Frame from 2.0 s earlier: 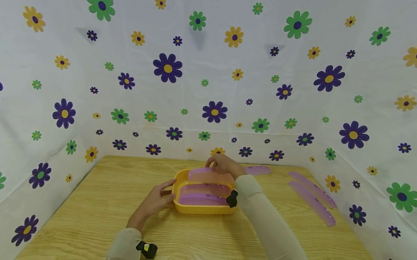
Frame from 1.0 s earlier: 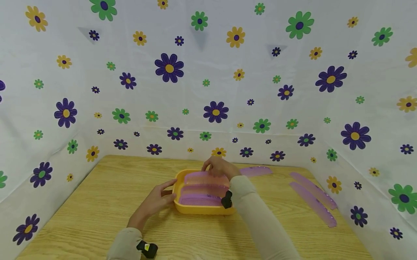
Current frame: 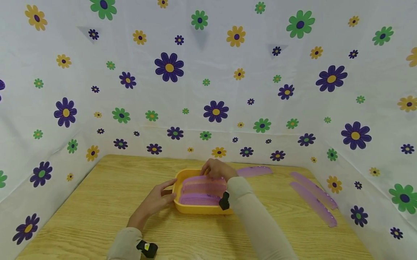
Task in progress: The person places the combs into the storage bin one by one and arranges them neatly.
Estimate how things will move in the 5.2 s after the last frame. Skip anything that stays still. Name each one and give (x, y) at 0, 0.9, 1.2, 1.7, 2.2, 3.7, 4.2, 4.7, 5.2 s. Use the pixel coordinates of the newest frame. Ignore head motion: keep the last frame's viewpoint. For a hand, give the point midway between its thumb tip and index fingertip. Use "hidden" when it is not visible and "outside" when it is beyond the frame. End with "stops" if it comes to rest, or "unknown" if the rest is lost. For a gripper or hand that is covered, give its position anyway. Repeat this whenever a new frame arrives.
right hand: (206, 174) (204, 178) (204, 178) (205, 178) (205, 179) (204, 178) (205, 177) (209, 176) (215, 175)

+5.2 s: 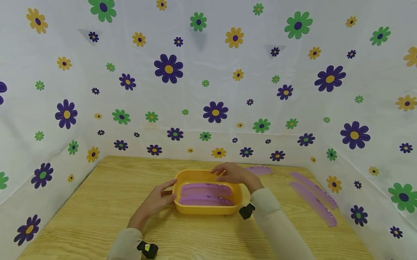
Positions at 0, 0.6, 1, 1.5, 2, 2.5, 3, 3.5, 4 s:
right hand: (215, 176) (227, 176) (237, 176) (253, 180) (268, 183) (279, 183) (290, 185) (302, 189) (308, 191)

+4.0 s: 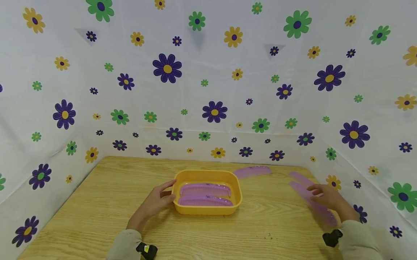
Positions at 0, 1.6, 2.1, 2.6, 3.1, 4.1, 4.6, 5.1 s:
translucent purple comb: (314, 203) hidden (313, 203) (312, 202) (306, 198) (288, 188) (279, 184) (273, 182)

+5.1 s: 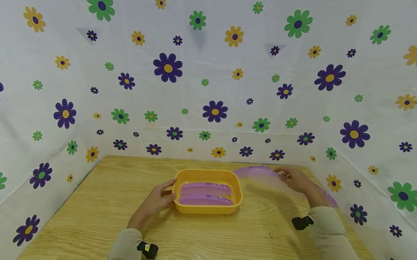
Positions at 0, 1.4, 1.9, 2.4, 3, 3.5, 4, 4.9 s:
translucent purple comb: (273, 181) (253, 182) (246, 182) (239, 183) (232, 184) (226, 185) (221, 186) (213, 189)
right hand: (276, 173) (253, 172) (246, 174) (239, 175) (234, 174) (229, 176) (223, 177) (215, 179)

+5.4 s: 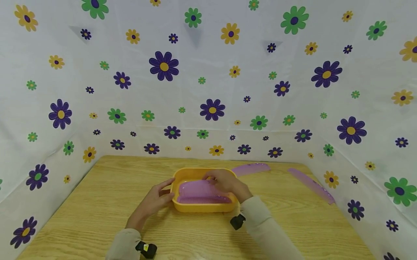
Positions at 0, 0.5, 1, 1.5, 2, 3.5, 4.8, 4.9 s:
right hand: (209, 180) (207, 182) (206, 184) (206, 187) (205, 190) (205, 192) (207, 190) (209, 187)

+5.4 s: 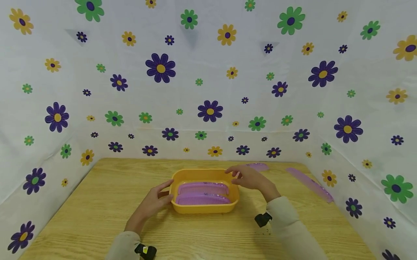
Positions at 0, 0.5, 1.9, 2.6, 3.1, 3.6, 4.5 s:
translucent purple comb: (311, 183) (311, 183) (311, 183) (310, 184) (310, 187) (304, 186) (282, 175)
right hand: (229, 177) (251, 175) (301, 178) (306, 180) (308, 184) (306, 181) (283, 170)

